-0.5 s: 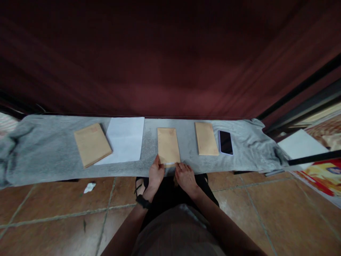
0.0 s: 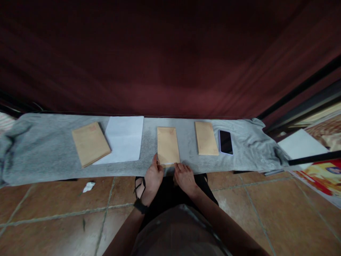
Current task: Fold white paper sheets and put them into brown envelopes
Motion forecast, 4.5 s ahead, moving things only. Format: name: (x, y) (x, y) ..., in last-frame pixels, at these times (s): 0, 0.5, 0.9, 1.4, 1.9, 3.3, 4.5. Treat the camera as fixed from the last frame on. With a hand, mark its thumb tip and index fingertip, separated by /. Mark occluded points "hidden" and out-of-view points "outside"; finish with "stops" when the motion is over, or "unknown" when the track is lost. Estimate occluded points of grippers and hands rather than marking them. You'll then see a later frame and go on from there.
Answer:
left hand: (158, 166)/(157, 155) (174, 142)/(174, 134) (174, 152)/(176, 143) (171, 170)/(177, 161) (172, 172)/(177, 161) (171, 174)/(176, 162) (172, 160)/(175, 152)
right hand: (177, 171)/(174, 165) (177, 172)/(173, 165) (177, 175)/(172, 165) (172, 151)/(169, 143) (170, 141)/(172, 132) (162, 144)/(158, 137) (174, 176)/(170, 164)

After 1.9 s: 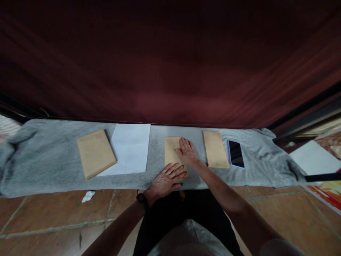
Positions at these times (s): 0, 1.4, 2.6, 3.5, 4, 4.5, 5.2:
left hand: (181, 186)/(187, 174) (181, 188)/(186, 175) (182, 173)/(184, 164) (179, 181)/(183, 168) (178, 188)/(181, 173) (178, 190)/(182, 174) (185, 159)/(186, 151)
right hand: (178, 150)/(180, 141) (169, 154)/(166, 146) (183, 190)/(180, 177) (185, 187)/(179, 176) (184, 188)/(179, 176) (183, 183)/(178, 170) (184, 189)/(180, 175)

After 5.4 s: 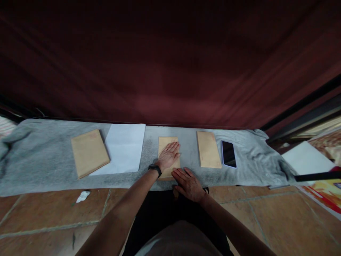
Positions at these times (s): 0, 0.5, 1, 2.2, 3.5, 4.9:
left hand: (180, 155)/(181, 146) (170, 178)/(175, 167) (166, 183)/(171, 175) (166, 183)/(170, 177) (166, 180)/(169, 176) (164, 188)/(169, 176)
right hand: (176, 187)/(172, 174) (177, 186)/(172, 175) (176, 184)/(172, 175) (172, 169)/(168, 160) (176, 177)/(173, 176) (176, 188)/(172, 177)

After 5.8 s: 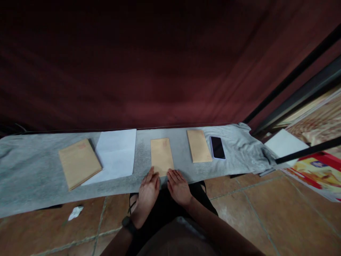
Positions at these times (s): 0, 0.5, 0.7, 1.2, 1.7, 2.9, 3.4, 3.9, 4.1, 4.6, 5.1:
brown envelope: (162, 156) (161, 156) (166, 151) (169, 154) (165, 156) stops
left hand: (157, 180)/(159, 174) (158, 169)/(153, 162) (165, 165)/(161, 159) (163, 167)/(160, 160) (157, 171)/(157, 164) (173, 167)/(176, 157) (169, 186)/(173, 171) (165, 190)/(168, 174) stops
right hand: (168, 183)/(166, 173) (164, 181)/(164, 172) (167, 174)/(166, 167) (173, 165)/(170, 170) (169, 183)/(166, 172) (175, 183)/(168, 175) (175, 180)/(169, 172) (173, 180)/(171, 169) (163, 184)/(164, 169) (169, 182)/(169, 168) (170, 186)/(169, 172)

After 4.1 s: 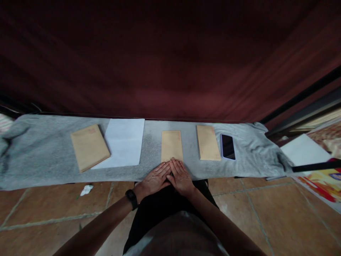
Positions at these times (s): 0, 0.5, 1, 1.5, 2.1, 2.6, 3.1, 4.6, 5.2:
left hand: (171, 183)/(173, 167) (172, 184)/(173, 168) (171, 184)/(172, 168) (170, 181)/(172, 167) (170, 181)/(173, 169) (171, 181)/(172, 169) (170, 180)/(172, 169) (181, 155)/(181, 145) (184, 148)/(182, 138)
right hand: (169, 177)/(170, 162) (175, 176)/(176, 163) (175, 180)/(175, 167) (174, 176)/(171, 165) (170, 156)/(167, 147) (166, 156)/(162, 148) (166, 156)/(163, 148) (178, 177)/(174, 168) (179, 176)/(174, 167)

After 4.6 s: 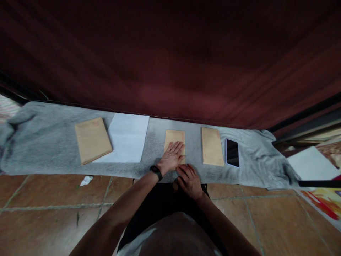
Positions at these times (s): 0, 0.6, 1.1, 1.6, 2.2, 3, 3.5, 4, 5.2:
left hand: (184, 157)/(185, 146) (187, 150)/(185, 139) (183, 154)/(186, 145) (175, 176)/(181, 167) (171, 175)/(176, 170) (172, 175)/(177, 170) (170, 174)/(176, 169) (168, 171)/(174, 168) (164, 169)/(167, 157)
right hand: (179, 179)/(176, 169) (180, 178)/(175, 168) (182, 177)/(176, 169) (183, 176)/(177, 169) (184, 178)/(178, 169) (179, 181)/(176, 170) (183, 179)/(180, 169) (183, 169)/(177, 161) (183, 168)/(185, 170)

